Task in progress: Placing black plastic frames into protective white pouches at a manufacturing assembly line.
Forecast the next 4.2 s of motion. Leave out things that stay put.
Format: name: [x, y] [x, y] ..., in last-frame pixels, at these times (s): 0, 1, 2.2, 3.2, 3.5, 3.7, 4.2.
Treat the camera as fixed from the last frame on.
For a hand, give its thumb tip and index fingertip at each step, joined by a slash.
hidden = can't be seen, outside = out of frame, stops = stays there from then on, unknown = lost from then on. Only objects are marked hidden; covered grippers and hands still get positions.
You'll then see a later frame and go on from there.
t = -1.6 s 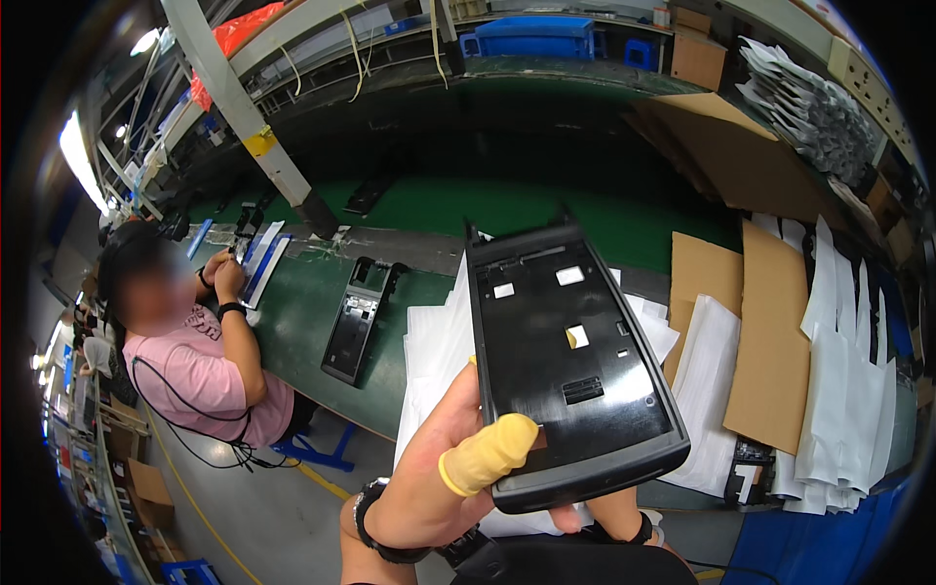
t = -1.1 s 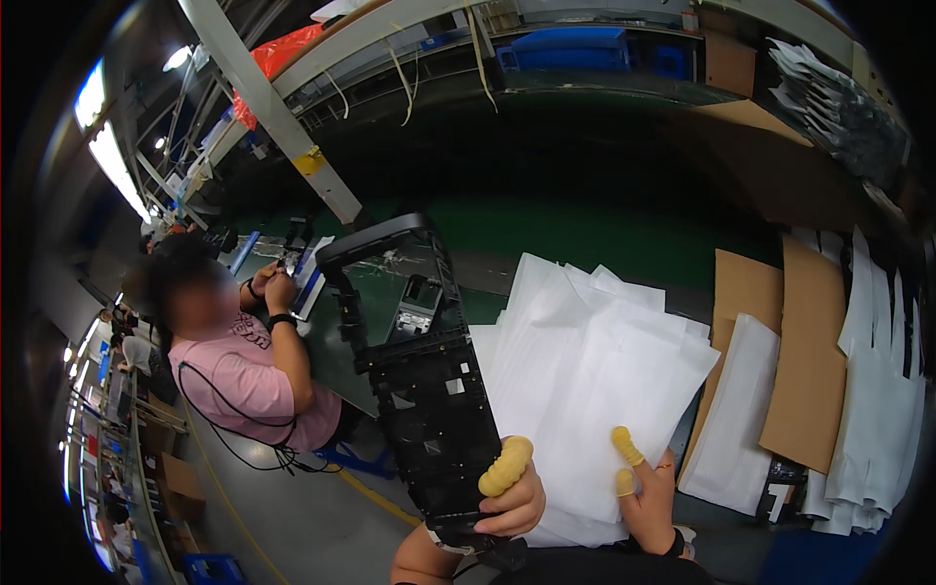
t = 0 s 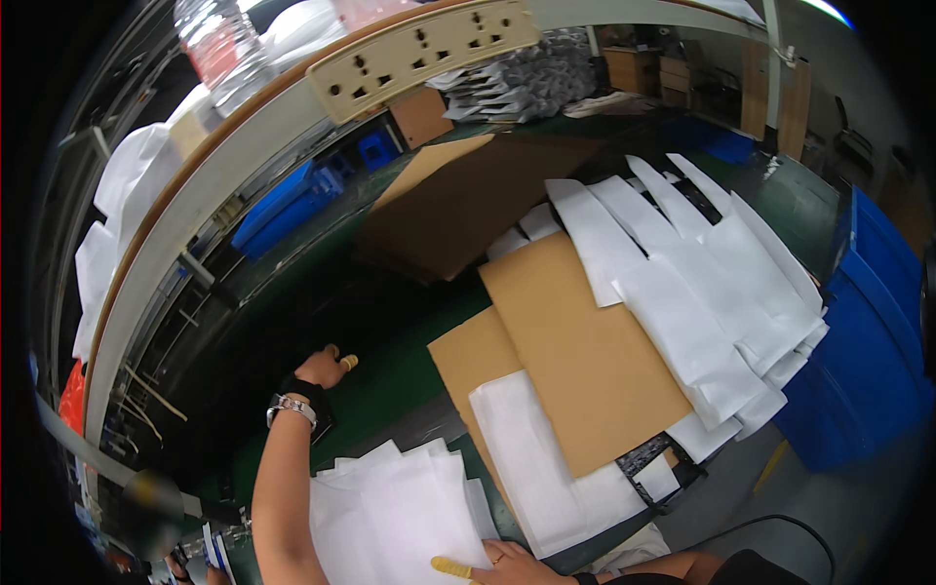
black plastic frame: hidden hidden [404, 543] [312, 571] outside [301, 577] [307, 570]
white foam pouch: [592, 238] [488, 301] [403, 547] stops
left hand: [355, 356]/[337, 353] [459, 331]/[444, 313] outside/[397, 560] outside/[292, 562] outside/[285, 567] outside/[293, 560] outside/[296, 559]
right hand: [476, 583]/[444, 559] [466, 584]/[439, 567] [476, 583]/[471, 522] [483, 580]/[463, 562] stops

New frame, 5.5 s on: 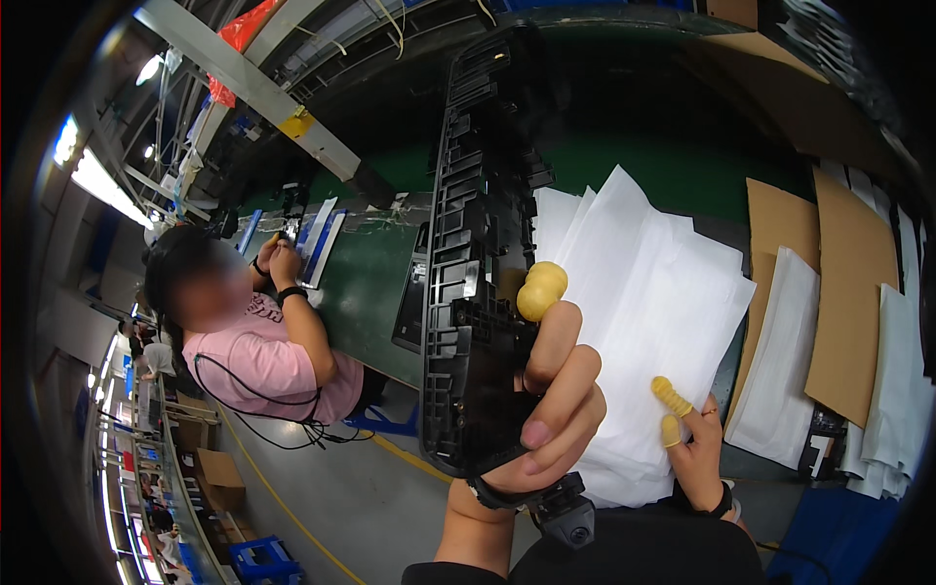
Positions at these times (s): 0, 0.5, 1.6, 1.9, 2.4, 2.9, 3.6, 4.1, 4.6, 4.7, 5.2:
black plastic frame: [483, 263] [480, 257] [442, 287] [597, 169] hidden hidden [576, 134] stops
black plastic frame: hidden hidden hidden hidden hidden hidden [861, 364] [855, 383] [795, 363] [716, 385] [685, 322]
white foam pouch: [898, 373] [898, 373] [898, 373] [898, 373] [898, 373] [898, 373] [898, 373] [879, 332] [854, 282] [804, 285] [708, 335]
left hand: [502, 308]/[520, 313] [525, 305]/[535, 314] [517, 333]/[510, 347] [557, 171]/[590, 193] [599, 122]/[593, 110] [776, 166]/[765, 149] [843, 320]/[837, 282] [845, 364]/[855, 345] [765, 329]/[795, 287] [683, 349]/[726, 306] [659, 455]/[704, 406]
right hand: [664, 423]/[663, 391] [668, 424]/[665, 391] [664, 423]/[663, 391] [650, 430]/[648, 403] [645, 428]/[648, 389] [657, 421]/[665, 384] [637, 419]/[643, 384] [641, 425]/[645, 403] [642, 432]/[644, 412] [653, 426]/[659, 400] [648, 426]/[652, 390]

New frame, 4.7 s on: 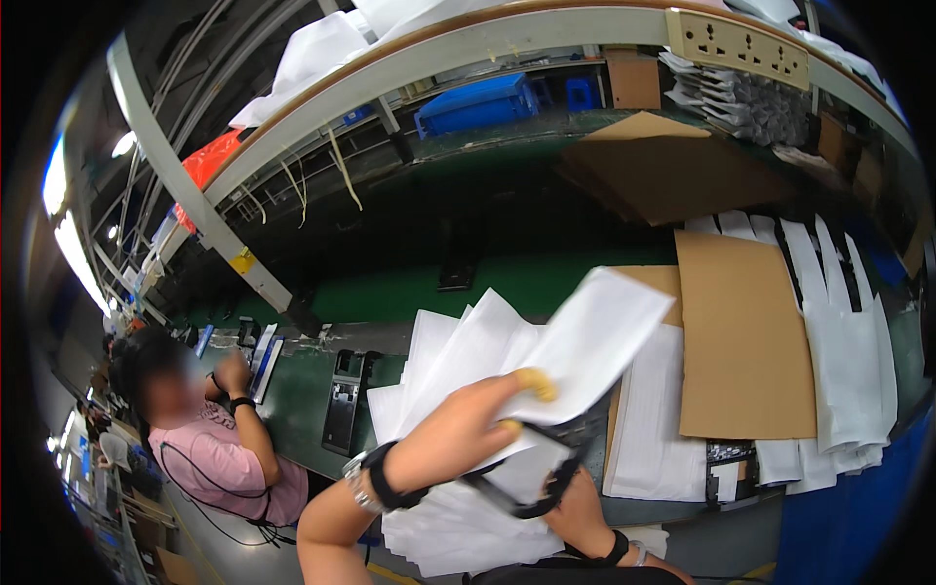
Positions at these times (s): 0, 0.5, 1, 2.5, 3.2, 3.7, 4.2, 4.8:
black plastic frame: [544, 446] [490, 403] [511, 424] [415, 374] [405, 391] [423, 374] [415, 382] [376, 377]
white foam pouch: [588, 351] [479, 522] stops
left hand: [506, 424]/[540, 385] [491, 501]/[515, 460] [467, 419]/[516, 421] [360, 410]/[499, 368] [333, 316]/[433, 311] [361, 333]/[430, 308] [351, 332]/[432, 312] [323, 379]/[459, 359]
right hand: [534, 494]/[535, 472] [529, 494]/[526, 465] [535, 492]/[546, 452] [536, 498]/[532, 456] [542, 495]/[541, 463] [541, 491]/[538, 460] [544, 488]/[543, 460] [549, 496]/[543, 469]

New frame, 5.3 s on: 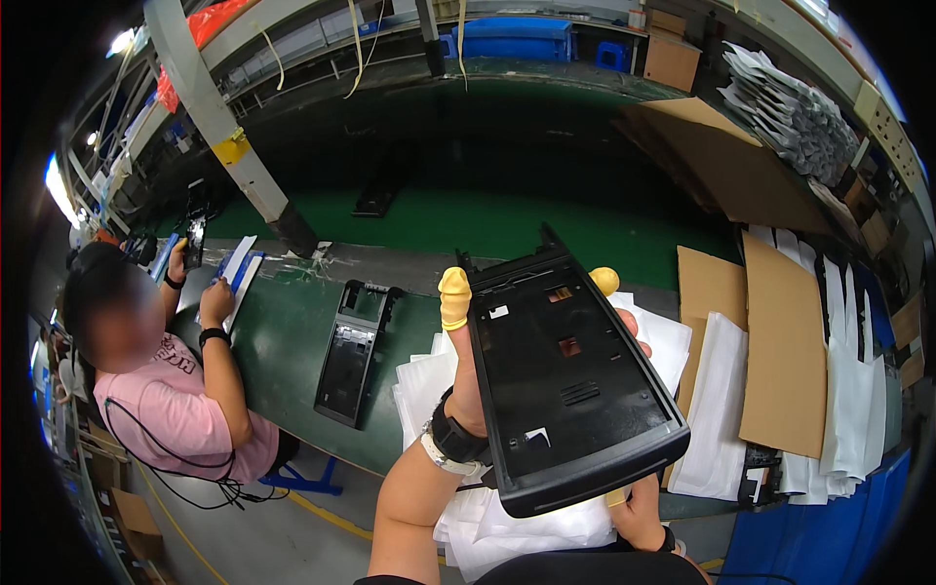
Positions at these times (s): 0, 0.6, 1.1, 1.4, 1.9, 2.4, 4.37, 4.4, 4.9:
black plastic frame: [567, 373] [561, 362] [628, 328] [675, 372] [671, 374] [675, 371] [689, 373] [687, 373] [692, 398]
left hand: [407, 294]/[598, 264] [427, 269]/[599, 257] [482, 214]/[647, 245] [504, 241]/[697, 260] [516, 238]/[701, 267] [517, 226]/[704, 259] [528, 223]/[685, 263] [519, 221]/[685, 263] [519, 228]/[697, 275]

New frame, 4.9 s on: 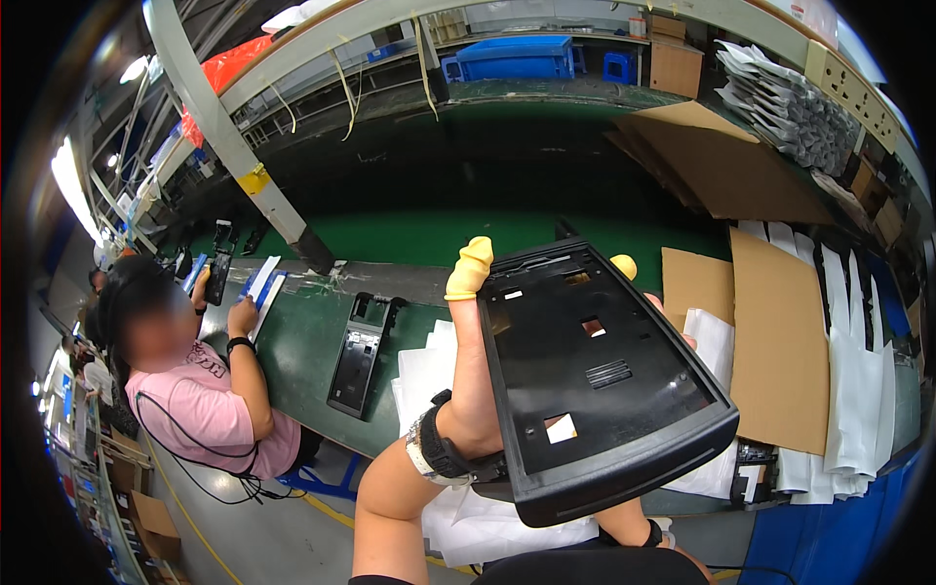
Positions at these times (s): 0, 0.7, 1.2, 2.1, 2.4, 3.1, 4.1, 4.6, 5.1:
black plastic frame: [597, 369] [589, 376] [542, 377] [529, 374] stops
left hand: [448, 239]/[621, 264] [467, 235]/[614, 266] [526, 330]/[548, 362] [524, 258]/[507, 264] [613, 66]/[619, 57] [645, 15]/[643, 12] [559, 507]/[538, 452] [480, 469]/[453, 418] [516, 473]/[497, 420]
right hand: [576, 478]/[582, 457] [580, 479]/[580, 464] [571, 475]/[581, 446] [574, 473]/[580, 441] [570, 475]/[572, 443] [570, 473]/[573, 440] [587, 496]/[628, 447] [574, 444]/[604, 399] [555, 441]/[600, 369]

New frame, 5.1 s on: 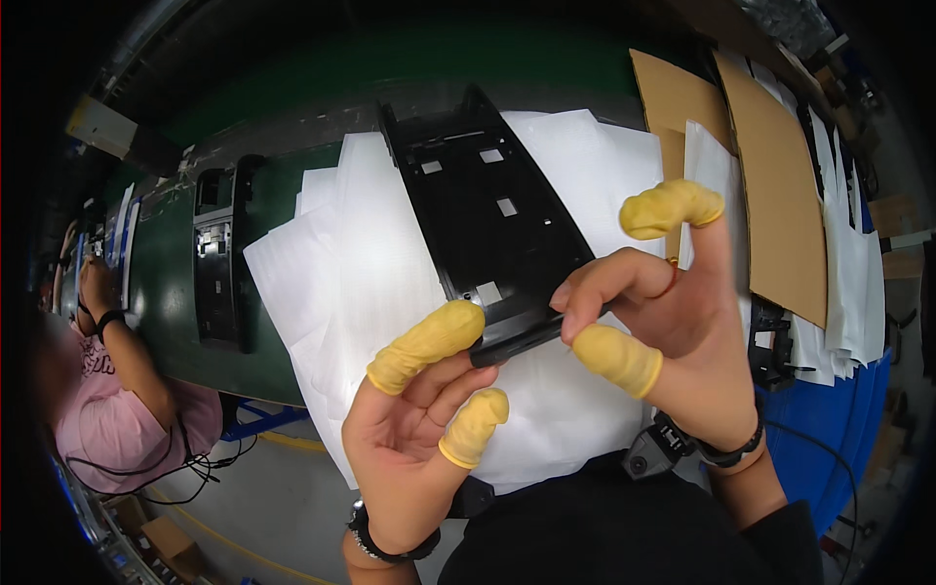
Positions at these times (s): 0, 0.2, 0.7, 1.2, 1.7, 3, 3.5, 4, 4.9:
black plastic frame: [490, 227] [501, 244] [491, 243] [510, 249] [532, 251] [886, 189] [906, 253] [894, 239] [552, 245]
white foam pouch: [439, 300] [439, 300] [439, 300] [439, 300] [439, 300] [439, 300] [439, 300] [439, 300] [351, 150]
left hand: [499, 408]/[438, 313] [500, 422]/[404, 308] [518, 453]/[416, 317] [515, 428]/[388, 322] [495, 422]/[399, 331] [736, 561]/[772, 140] [781, 583]/[917, 281] unknown
right hand: [576, 351]/[635, 196] [577, 419]/[648, 178] [534, 432]/[628, 187] [559, 439]/[705, 197] [574, 500]/[782, 217] unknown

